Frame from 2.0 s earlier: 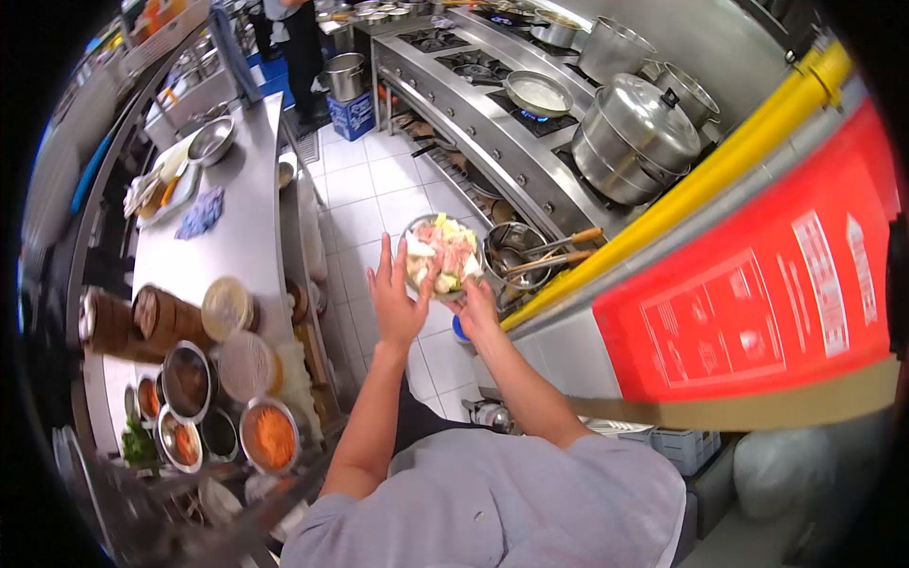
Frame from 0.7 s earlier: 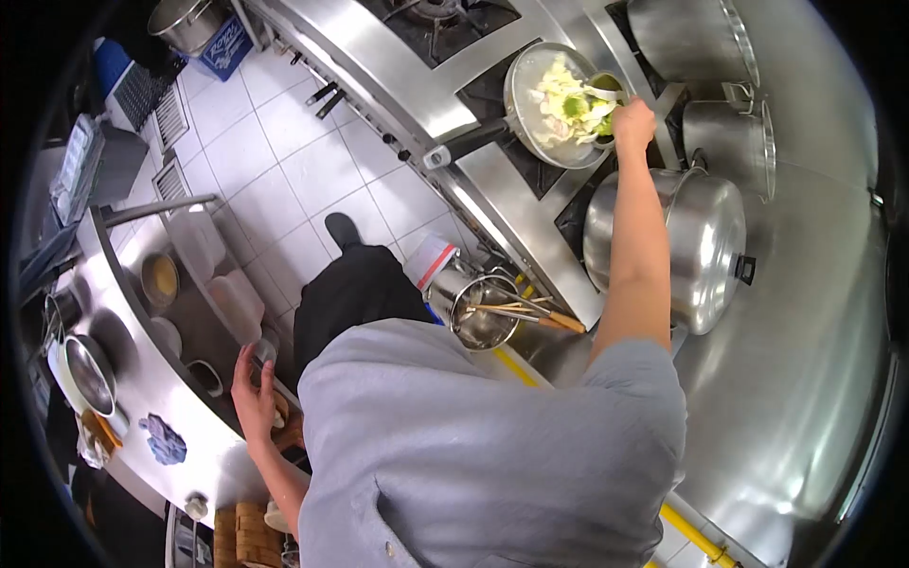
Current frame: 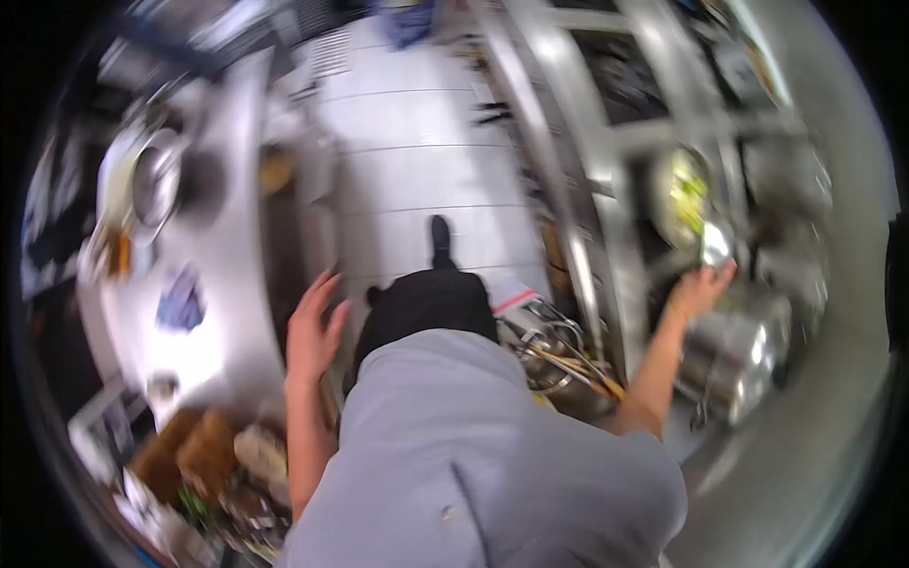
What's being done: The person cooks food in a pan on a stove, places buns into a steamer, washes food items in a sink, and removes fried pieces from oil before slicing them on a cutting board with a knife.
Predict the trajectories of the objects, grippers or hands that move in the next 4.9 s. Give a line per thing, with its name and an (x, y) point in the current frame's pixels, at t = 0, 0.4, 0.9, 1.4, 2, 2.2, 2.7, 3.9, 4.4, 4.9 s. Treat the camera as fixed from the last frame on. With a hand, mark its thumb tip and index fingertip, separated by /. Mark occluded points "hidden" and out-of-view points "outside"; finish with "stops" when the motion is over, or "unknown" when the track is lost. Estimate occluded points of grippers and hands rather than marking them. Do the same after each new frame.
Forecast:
small steel bowl: (714, 244) (657, 229) (220, 402) (201, 397) hidden hidden hidden hidden hidden hidden
steel ladle with wooden handle: (579, 371) (579, 371) (579, 371) (579, 371) (579, 371) (579, 371) (570, 364) (484, 164) outside outside
left hand: (343, 307)/(334, 282) (269, 405)/(256, 383) (254, 403)/(244, 394) (224, 346)/(205, 335) (405, 72)/(410, 64) (438, 84)/(442, 79) (441, 137)/(444, 127) (486, 127)/(474, 143) outside outside
right hand: (702, 271)/(708, 261) (652, 257)/(662, 252) (223, 344)/(234, 329) (344, 205)/(350, 203) (540, 277)/(536, 278) (544, 355)/(543, 358) (603, 371)/(614, 371) (489, 94)/(471, 117) outside outside

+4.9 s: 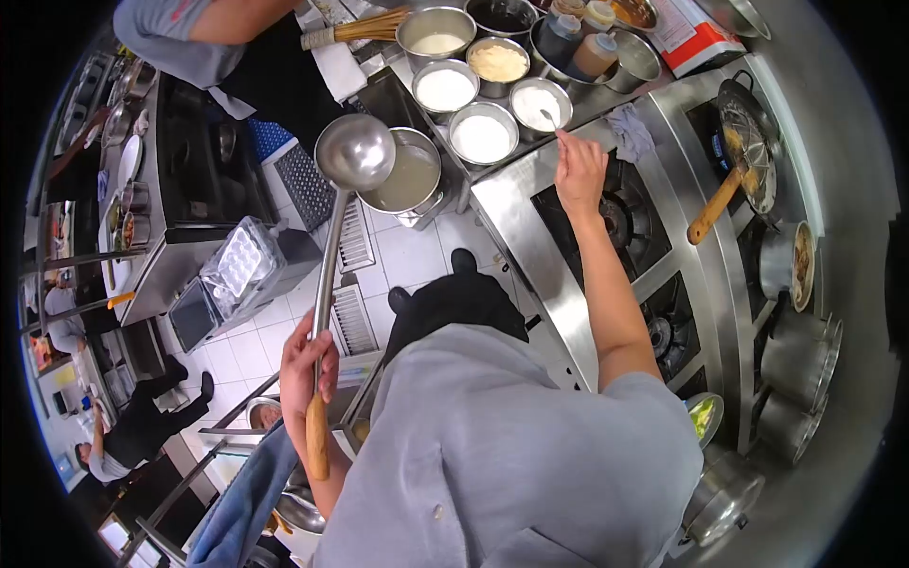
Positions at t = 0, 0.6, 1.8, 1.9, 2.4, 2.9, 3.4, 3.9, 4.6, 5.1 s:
steel ladle with wooden handle: (328, 270) (340, 222) (356, 214) (350, 221) (328, 248) (313, 259) (345, 219) (386, 166) (364, 171) (345, 201)
small metal spoon: (552, 122) (521, 138) (506, 50) (504, 51) (506, 63) (496, 59) (516, 74) (511, 78) (484, 52) (475, 92)
left hand: (326, 334)/(330, 303) (339, 270)/(343, 240) (363, 257)/(373, 229) (360, 267)/(367, 238) (341, 301)/(341, 269) (331, 312)/(331, 278) (350, 274)/(352, 238) (381, 212)/(387, 182) (360, 185)/(375, 175) (355, 219)/(362, 199)
right hand: (564, 144)/(563, 133) (548, 142)/(541, 139) (526, 61)/(523, 58) (528, 56)/(524, 53) (516, 67)/(511, 61) (513, 62)/(510, 56) (540, 64)/(533, 68) (541, 70)/(531, 75) (504, 72)/(498, 65) (514, 83)/(503, 86)

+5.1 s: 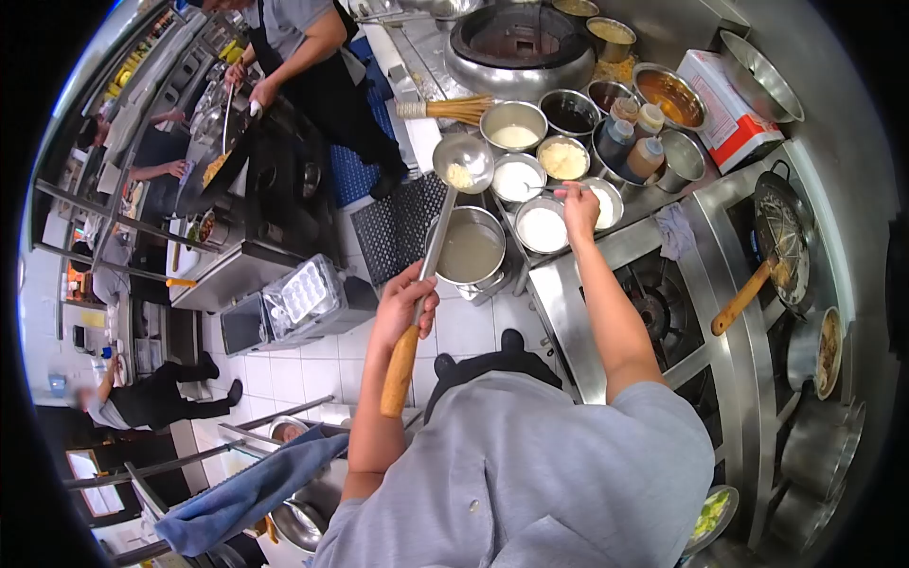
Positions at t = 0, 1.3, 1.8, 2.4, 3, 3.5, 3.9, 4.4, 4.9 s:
steel ladle with wooden handle: (430, 263) outside outside outside outside outside outside outside (643, 566)
left hand: (433, 279)/(440, 264) outside outside outside outside (600, 542)/(596, 534) (587, 534)/(584, 526) (616, 566)/(608, 556) (643, 566)/(625, 566)
right hand: (574, 183)/(565, 184) outside outside outside outside outside outside outside outside

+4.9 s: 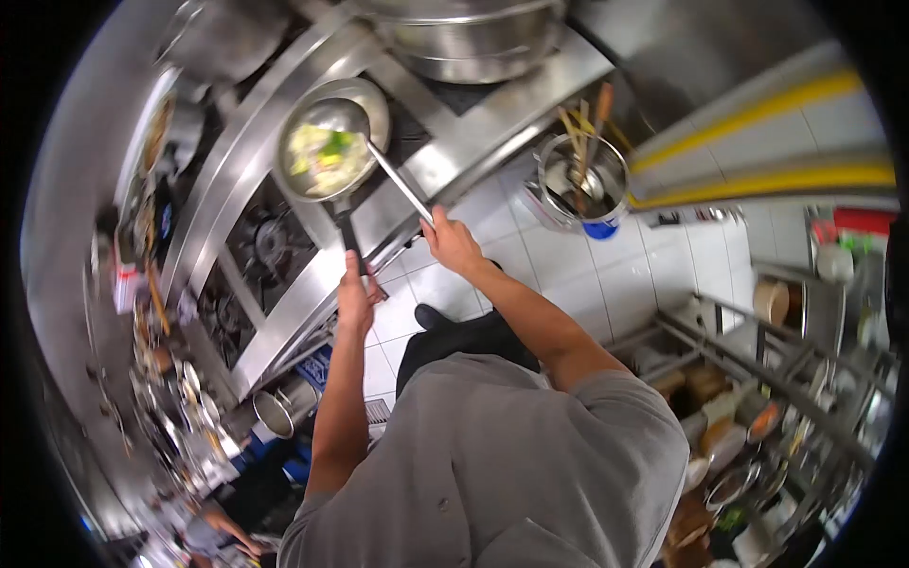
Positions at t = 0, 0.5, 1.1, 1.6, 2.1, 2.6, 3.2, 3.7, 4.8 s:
steel ladle with wooden handle: (409, 196) (578, 229) hidden hidden hidden hidden hidden hidden hidden
wire strainer with wooden handle: (149, 270) (149, 270) (149, 270) (142, 261) (151, 236) hidden hidden hidden hidden
left hand: (345, 249)/(368, 268) (332, 260)/(360, 266) (206, 348)/(210, 344) (226, 400)/(226, 396) (285, 447)/(294, 444) (456, 531)/(458, 530) (530, 560)/(536, 558) (570, 543)/(572, 539) (587, 529)/(587, 529)
right hand: (431, 227)/(442, 218) (571, 237)/(577, 230) (157, 306)/(154, 289) (151, 303)/(149, 281) (166, 261)/(164, 249) (146, 324)/(138, 310) outside outside outside

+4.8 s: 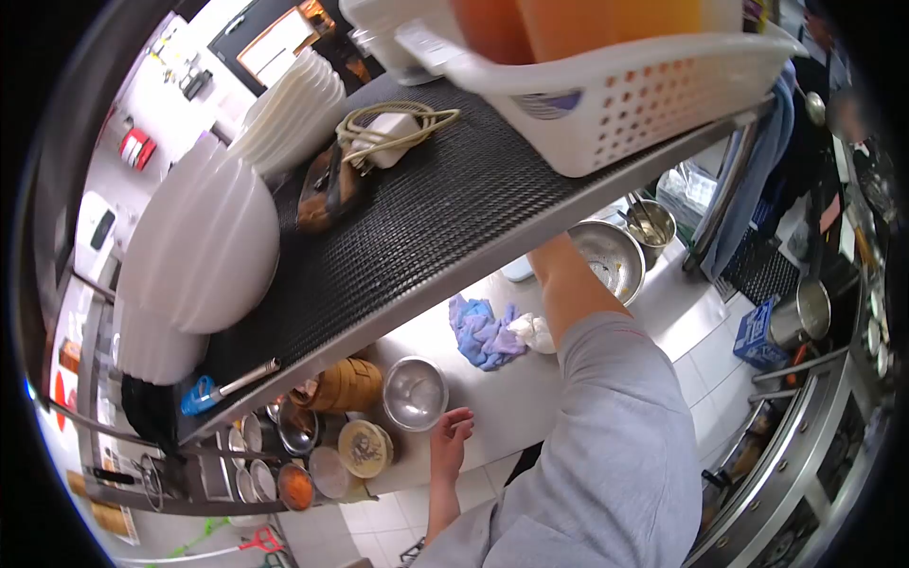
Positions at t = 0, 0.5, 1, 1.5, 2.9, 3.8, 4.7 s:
left hand: (467, 422)/(466, 411) (476, 322)/(479, 314) (759, 395)/(750, 384) unknown
right hand: (497, 209)/(513, 192) (486, 198)/(502, 177) (732, 443)/(729, 427) unknown

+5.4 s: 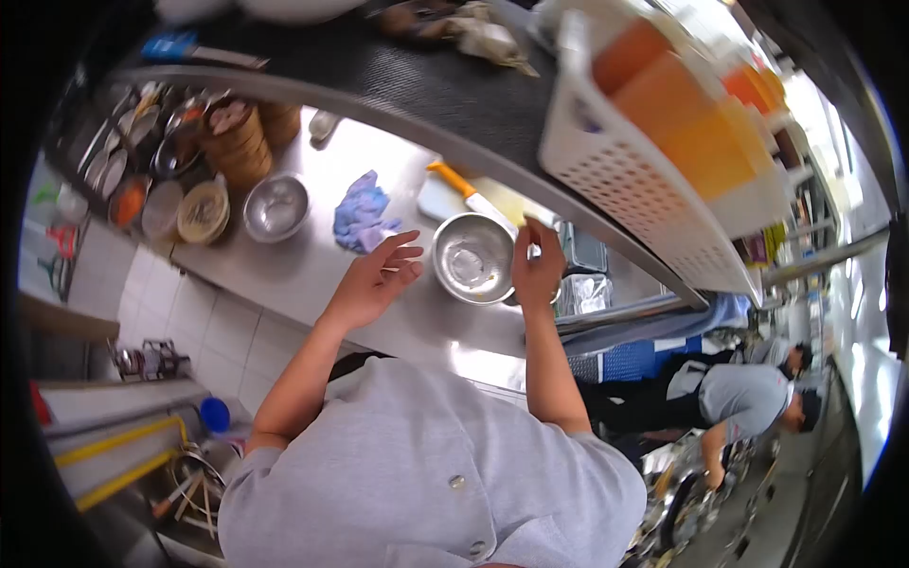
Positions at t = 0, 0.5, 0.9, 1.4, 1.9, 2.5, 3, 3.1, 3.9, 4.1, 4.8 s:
bamboo basket of white buns: hidden (462, 145) (482, 126) (207, 335) hidden outside hidden hidden hidden hidden hidden
left hand: (416, 267)/(416, 239) (167, 499)/(157, 492) unknown
right hand: (524, 230)/(530, 220) (442, 176)/(448, 161) (442, 177)/(447, 166) (255, 356)/(255, 340) unknown

